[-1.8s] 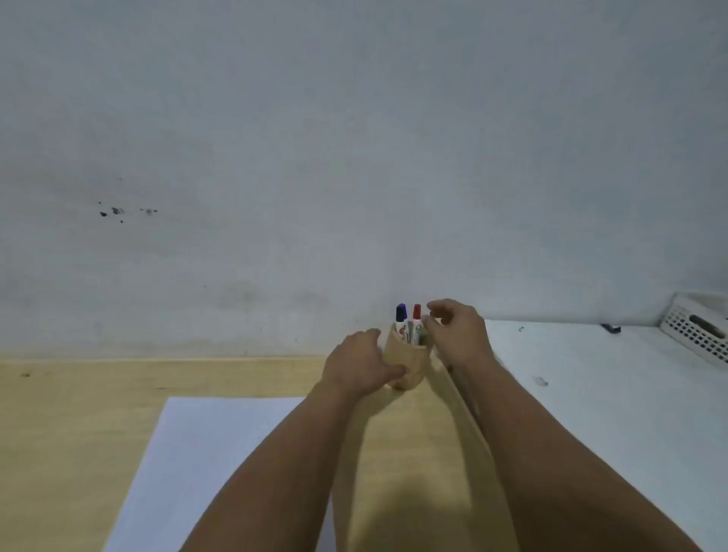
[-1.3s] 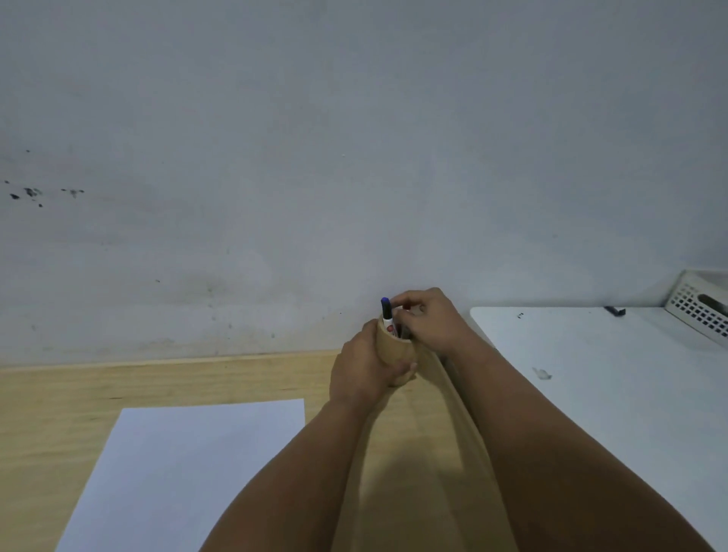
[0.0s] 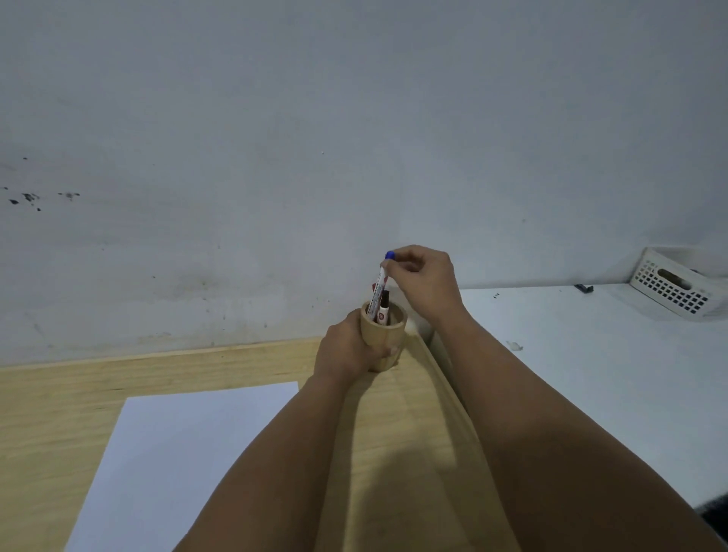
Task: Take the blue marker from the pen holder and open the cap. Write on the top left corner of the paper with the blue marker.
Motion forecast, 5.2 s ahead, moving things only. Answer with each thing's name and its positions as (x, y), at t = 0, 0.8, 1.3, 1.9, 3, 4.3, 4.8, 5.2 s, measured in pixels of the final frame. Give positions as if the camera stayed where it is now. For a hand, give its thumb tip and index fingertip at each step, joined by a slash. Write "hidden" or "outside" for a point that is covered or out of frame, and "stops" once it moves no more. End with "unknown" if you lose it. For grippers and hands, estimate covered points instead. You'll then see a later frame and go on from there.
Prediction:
blue marker with white barrel: (379, 290) (227, 429) (74, 474) (246, 426) (196, 446) (149, 397) (159, 390) (160, 389)
blue marker cap: (390, 256) (183, 383) (8, 403) hidden (55, 428) stops
left hand: (397, 351)/(375, 319) (166, 335)/(154, 380) outside outside outside/(85, 516) outside/(84, 464) outside/(84, 464) outside/(85, 464)
right hand: (386, 265)/(385, 263) (192, 397)/(200, 380) (12, 460)/(42, 449) (237, 418)/(236, 389) (181, 457)/(193, 424) (114, 378)/(112, 410) (128, 397)/(131, 411) (126, 398)/(127, 413)

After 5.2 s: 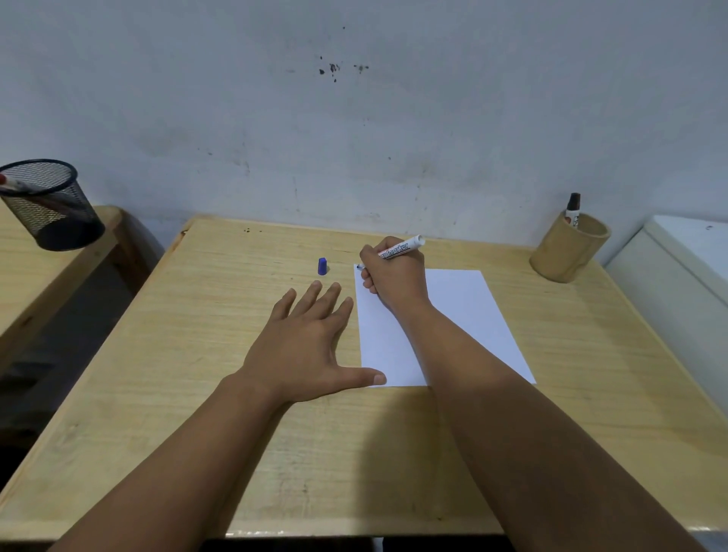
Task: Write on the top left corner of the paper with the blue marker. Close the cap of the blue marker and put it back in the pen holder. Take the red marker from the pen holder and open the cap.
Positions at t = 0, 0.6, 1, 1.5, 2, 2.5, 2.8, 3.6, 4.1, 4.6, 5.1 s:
blue marker with white barrel: (395, 252) (390, 250) (395, 250) (384, 240) (378, 267) (415, 254) (503, 249) (573, 219) stops
blue marker cap: (322, 266) (322, 266) (322, 266) (322, 265) (348, 235) (394, 228) (488, 223) (574, 203) stops
red marker with white barrel: hidden hidden hidden hidden hidden hidden hidden (589, 220) (617, 202) (586, 218) (479, 249)
red marker cap: hidden hidden hidden hidden hidden (579, 201) (579, 201) (579, 201) (629, 167) (534, 178) (408, 203)
left hand: (383, 374)/(353, 292) (383, 373)/(352, 292) (384, 376)/(354, 293) (324, 270)/(326, 256) (341, 237)/(349, 231) (393, 232)/(400, 226) (497, 228)/(493, 221) (614, 253)/(575, 221) (601, 256)/(568, 218) (563, 132)/(525, 187) (422, 169)/(401, 222)
right hand: (368, 254)/(372, 264) (363, 255)/(367, 268) (358, 241)/(369, 258) (405, 224)/(391, 213) (377, 270)/(372, 264) (415, 259)/(410, 251) (502, 250)/(499, 245) (603, 196)/(587, 203) (623, 175)/(625, 172) (548, 189)/(535, 193) (435, 216)/(426, 226)

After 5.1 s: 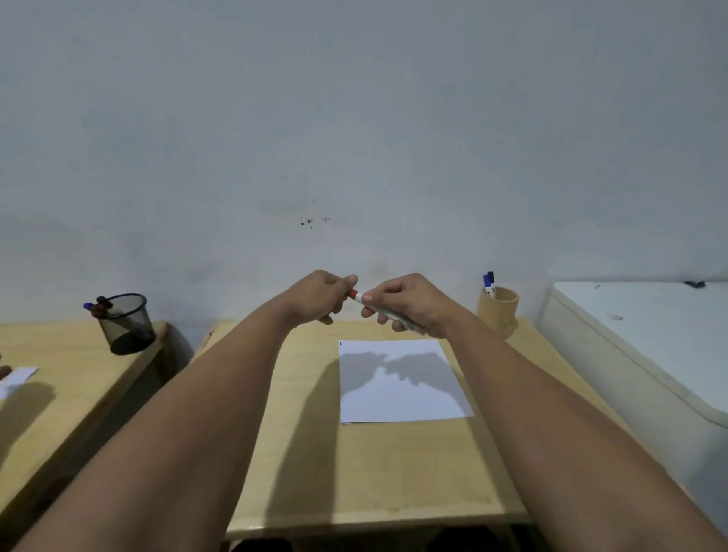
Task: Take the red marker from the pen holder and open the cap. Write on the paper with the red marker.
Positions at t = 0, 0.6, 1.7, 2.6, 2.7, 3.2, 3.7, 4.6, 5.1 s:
red marker with white barrel: (390, 314) (413, 325) (393, 290) (365, 326) (365, 324) (371, 329) (366, 330) (369, 325) (364, 315)
red marker cap: (351, 294) hidden hidden (309, 348) (309, 348) (309, 348) (309, 348) (309, 348) (316, 331)
left hand: (355, 275)/(346, 304) (299, 301)/(295, 322) (321, 339)/(298, 345) (351, 404)/(335, 363) (351, 405)/(334, 364) (354, 412)/(330, 358) (354, 411)/(331, 358) (355, 411)/(332, 359) (316, 356)/(318, 357)
right hand: (366, 299)/(364, 306) (407, 319)/(409, 316) (382, 288)/(376, 280) (345, 316)/(348, 332) (339, 316)/(349, 338) (354, 332)/(357, 346) (350, 334)/(350, 347) (344, 320)/(352, 334) (365, 316)/(353, 302)

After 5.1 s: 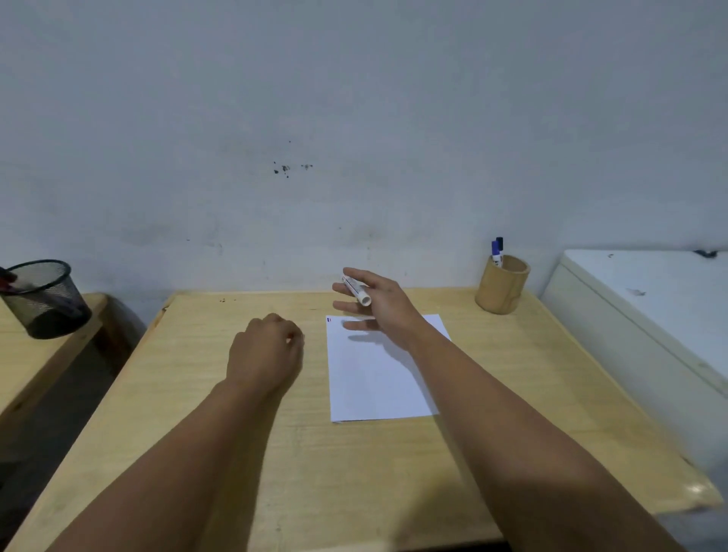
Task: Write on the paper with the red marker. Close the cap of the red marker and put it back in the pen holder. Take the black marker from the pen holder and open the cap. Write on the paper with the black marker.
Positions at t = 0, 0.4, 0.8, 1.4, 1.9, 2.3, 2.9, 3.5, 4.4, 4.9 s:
red marker with white barrel: (356, 290) (358, 319) (348, 304) (389, 300) (524, 246) (535, 242) hidden hidden (516, 269) (516, 269)
red marker cap: (296, 309) (303, 292) (311, 273) (370, 286) (507, 227) (543, 213) hidden hidden (519, 260) (519, 260)
black marker with white barrel: (500, 256) (500, 256) (500, 256) (500, 256) (500, 256) (500, 256) (507, 251) (461, 237) (438, 313) (410, 278)
black marker cap: (499, 244) (499, 244) (499, 244) (499, 244) (499, 244) (499, 244) (509, 230) (441, 218) (253, 276) hidden
left hand: (297, 338)/(299, 338) (286, 300)/(296, 298) (316, 276)/(315, 267) (364, 280)/(365, 280) (480, 243)/(468, 234) (519, 288)/(483, 258) (531, 288)/(499, 264) (418, 214)/(410, 236) (251, 261)/(244, 281) (304, 324)/(288, 328)
right hand: (357, 291)/(342, 273) (346, 310)/(349, 295) (345, 306)/(341, 294) (381, 303)/(378, 294) (508, 248)/(508, 241) (532, 230)/(538, 222) (500, 233)/(502, 242) (456, 226)/(443, 220) (418, 291)/(422, 290) (393, 296)/(385, 280)

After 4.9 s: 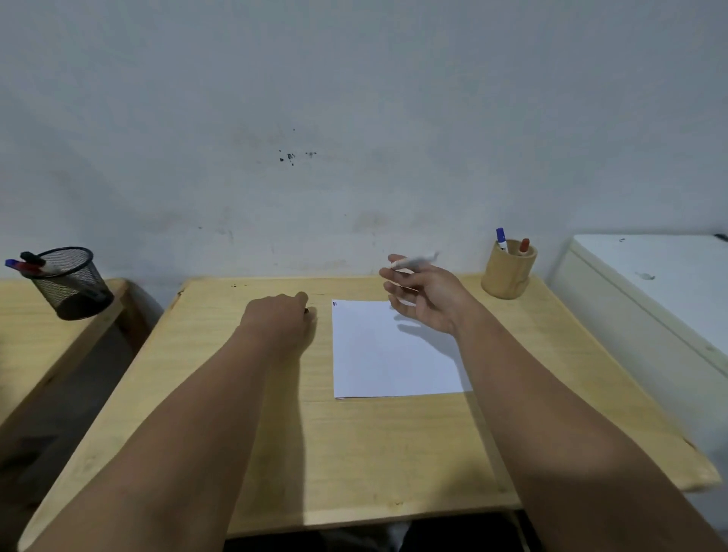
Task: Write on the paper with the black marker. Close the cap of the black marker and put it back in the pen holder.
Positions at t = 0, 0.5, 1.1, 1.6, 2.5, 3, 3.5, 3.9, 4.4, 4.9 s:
black marker with white barrel: (412, 262) (423, 262) (370, 279) (368, 289) (362, 290) (362, 289) (368, 263) (367, 280) (358, 277) (375, 285)
black marker cap: hidden hidden (304, 310) (304, 310) (304, 310) (304, 310) (304, 310) (302, 292) (332, 261) (358, 274)
left hand: (309, 307)/(295, 311) (342, 348)/(324, 318) (349, 387)/(332, 328) (350, 394)/(336, 330) (350, 394)/(322, 322) (349, 393)/(322, 320) (308, 312)/(306, 292) (294, 290)/(303, 286) (320, 257)/(327, 254) (350, 272)/(353, 271)
right hand: (395, 280)/(387, 264) (396, 257)/(396, 263) (347, 278)/(348, 287) (344, 288)/(349, 299) (342, 297)/(344, 308) (342, 299)/(347, 309) (341, 268)/(347, 268) (361, 279)/(359, 265) (362, 285)/(355, 273) (372, 291)/(371, 287)

